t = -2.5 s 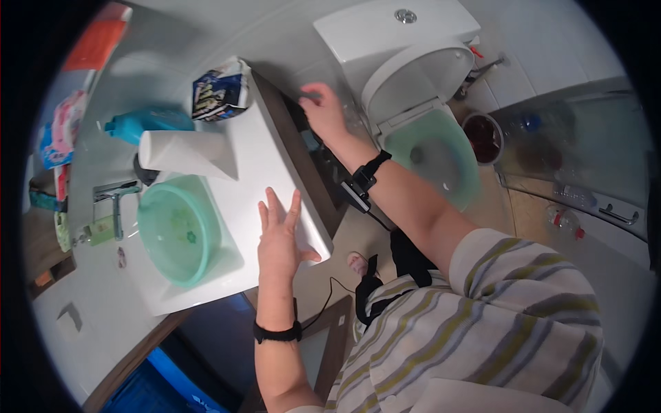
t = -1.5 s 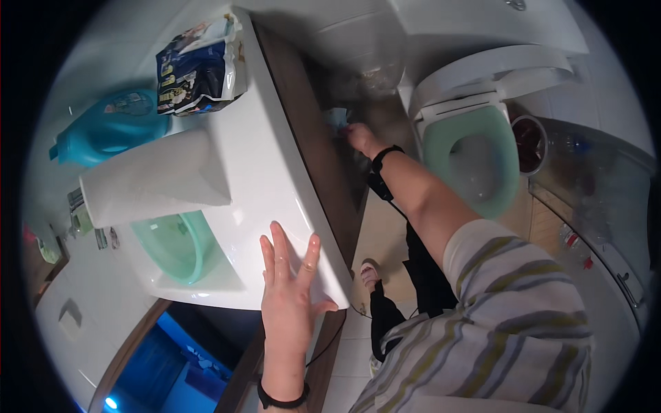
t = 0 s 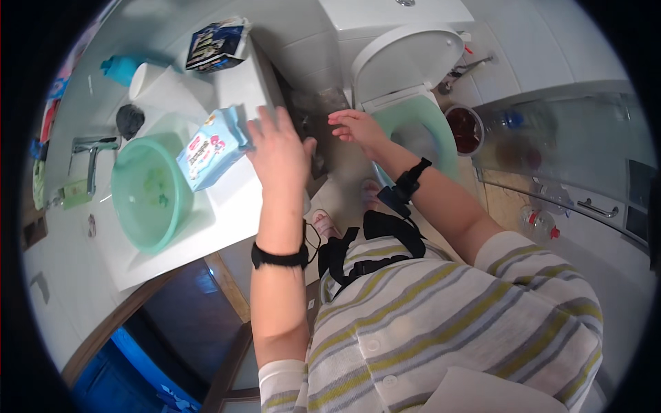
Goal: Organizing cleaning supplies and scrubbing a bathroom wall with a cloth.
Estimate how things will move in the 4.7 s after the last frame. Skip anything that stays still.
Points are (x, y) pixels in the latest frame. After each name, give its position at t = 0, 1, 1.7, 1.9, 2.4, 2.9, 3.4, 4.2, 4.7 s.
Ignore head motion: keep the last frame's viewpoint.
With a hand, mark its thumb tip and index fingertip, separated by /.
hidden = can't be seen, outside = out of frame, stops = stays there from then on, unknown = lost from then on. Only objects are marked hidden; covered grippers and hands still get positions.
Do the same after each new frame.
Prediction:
small pink wipes pack: hidden hidden (312, 151) (327, 116) (247, 76) (240, 78) stops
left hand: (306, 145)/(278, 117) (271, 160)/(259, 108) (279, 156)/(262, 111) (279, 154)/(260, 112) (277, 199)/(256, 168) (273, 224)/(255, 199) (246, 212)/(230, 181) (163, 259)/(153, 243) (139, 234)/(121, 213)
right hand: (335, 121)/(326, 120) (297, 180)/(287, 168) (319, 164)/(318, 163) (336, 132)/(336, 128) (265, 89)/(259, 83) (260, 97)/(253, 67) (258, 88)/(253, 67) (238, 199)/(226, 189) (258, 206)/(245, 192)

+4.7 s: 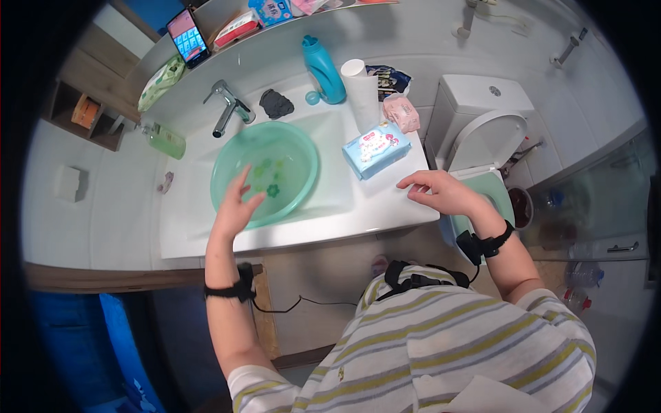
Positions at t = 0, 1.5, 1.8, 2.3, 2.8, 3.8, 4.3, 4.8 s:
dark gray cloth: (276, 103) (257, 118) (401, 195) (462, 216) (409, 184) (376, 215) (373, 148) (392, 222)
left hand: (259, 192)/(247, 166) (219, 129)/(238, 106) (396, 225)/(391, 185) (435, 202)/(438, 183) (430, 203)/(419, 193) (432, 211)/(421, 205) (440, 205)/(428, 203) (435, 205)/(429, 195)
right hand: (412, 196)/(402, 185) (429, 204)/(420, 191) (431, 185)/(402, 184) (470, 204)/(458, 205) (409, 197)/(417, 180) (382, 229)/(376, 227) (376, 156)/(371, 151) (403, 229)/(397, 230)

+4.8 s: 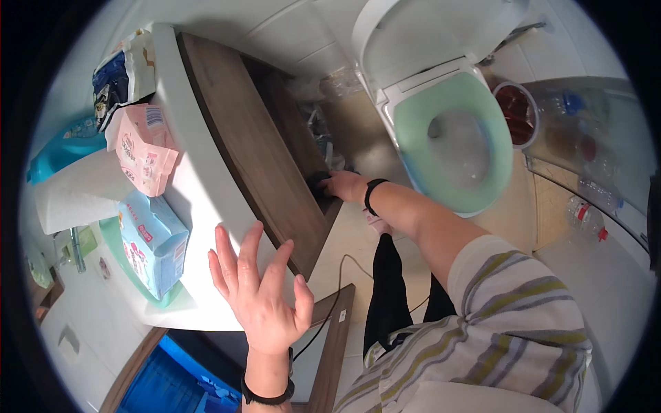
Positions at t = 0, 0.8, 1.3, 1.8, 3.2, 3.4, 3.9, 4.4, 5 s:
dark gray cloth: (319, 186) (313, 187) (344, 177) (323, 177) (292, 163) (312, 188) (396, 216) (406, 295) (172, 347)
left hand: (299, 278)/(287, 251) (291, 284)/(279, 258) (291, 273)/(282, 248) (300, 276)/(289, 252) (291, 290)/(279, 269) (289, 284)/(282, 259) (296, 265)/(291, 244) (302, 275)/(297, 257) (179, 357)/(175, 329)
right hand: (336, 193)/(329, 194) (317, 192)/(313, 190) (352, 170)/(335, 162) (318, 166)/(309, 157) (299, 173)/(291, 173) (322, 191)/(311, 197) (406, 220)/(394, 211) (427, 299)/(398, 266) (182, 359)/(149, 330)

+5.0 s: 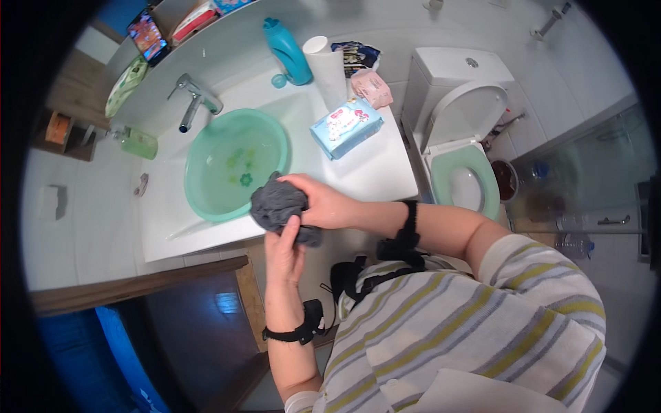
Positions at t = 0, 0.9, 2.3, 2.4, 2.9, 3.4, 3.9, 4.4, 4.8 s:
dark gray cloth: (281, 208) (238, 178) (200, 152) (217, 154) (245, 182) (214, 164) (240, 162) (262, 173) (222, 172)
left hand: (289, 214)/(287, 201) (224, 185)/(222, 177) (219, 169)/(223, 164) (215, 168)/(220, 164) (245, 204)/(243, 192) (189, 164)/(192, 149) (210, 175)/(217, 170) (225, 175)/(236, 174) (211, 169)/(230, 168)
right hand: (287, 219)/(277, 178) (263, 167)/(266, 150) (194, 124)/(191, 126) (219, 127)/(218, 129) (250, 178)/(256, 166) (230, 189)/(248, 147) (254, 146)/(256, 132) (265, 175)/(266, 160) (223, 174)/(217, 168)

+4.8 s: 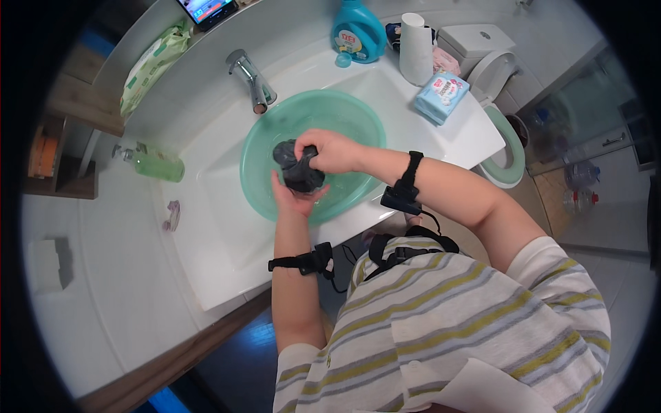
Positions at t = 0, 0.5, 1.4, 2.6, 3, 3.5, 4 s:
dark gray cloth: (299, 167) (293, 155) (325, 173) (282, 164) (292, 168) (315, 169) (306, 165)
left hand: (276, 169)/(294, 165) (270, 143)/(279, 139) (288, 164)/(282, 168) (267, 156)/(284, 140) (276, 153)/(283, 151) (301, 158)/(300, 157) (282, 164)/(261, 165)
right hand: (314, 164)/(302, 159) (278, 151)/(285, 134) (336, 167)/(332, 145) (274, 183)/(265, 156) (276, 154)/(283, 149) (305, 151)/(313, 147) (333, 155)/(321, 140)

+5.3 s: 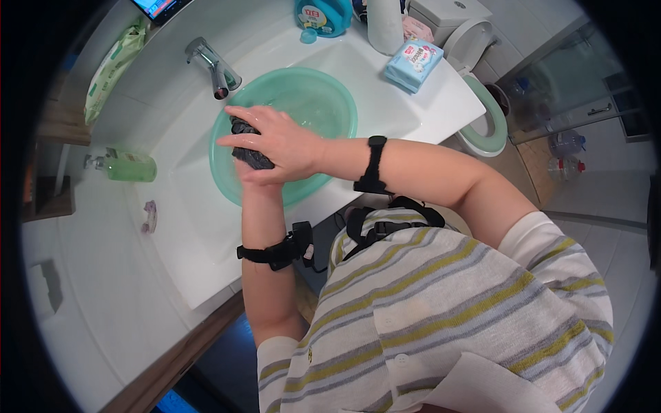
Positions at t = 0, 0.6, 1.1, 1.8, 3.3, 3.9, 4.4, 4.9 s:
dark gray cloth: (249, 145) (278, 143) (306, 142) (271, 169) (297, 148) (277, 140) (248, 113) (274, 154)
left hand: (231, 133)/(252, 109) (257, 130)/(258, 133) (275, 150)/(260, 154) (243, 161)/(266, 156) (271, 149)/(270, 152) (287, 160)/(261, 150) (270, 140)/(265, 138) (272, 161)/(260, 145)
right hand: (250, 172)/(226, 144) (268, 117)/(268, 126) (308, 139)/(299, 126) (282, 163)/(264, 158) (301, 122)/(305, 115) (256, 113)/(260, 122) (240, 54)/(231, 71) (287, 152)/(270, 128)

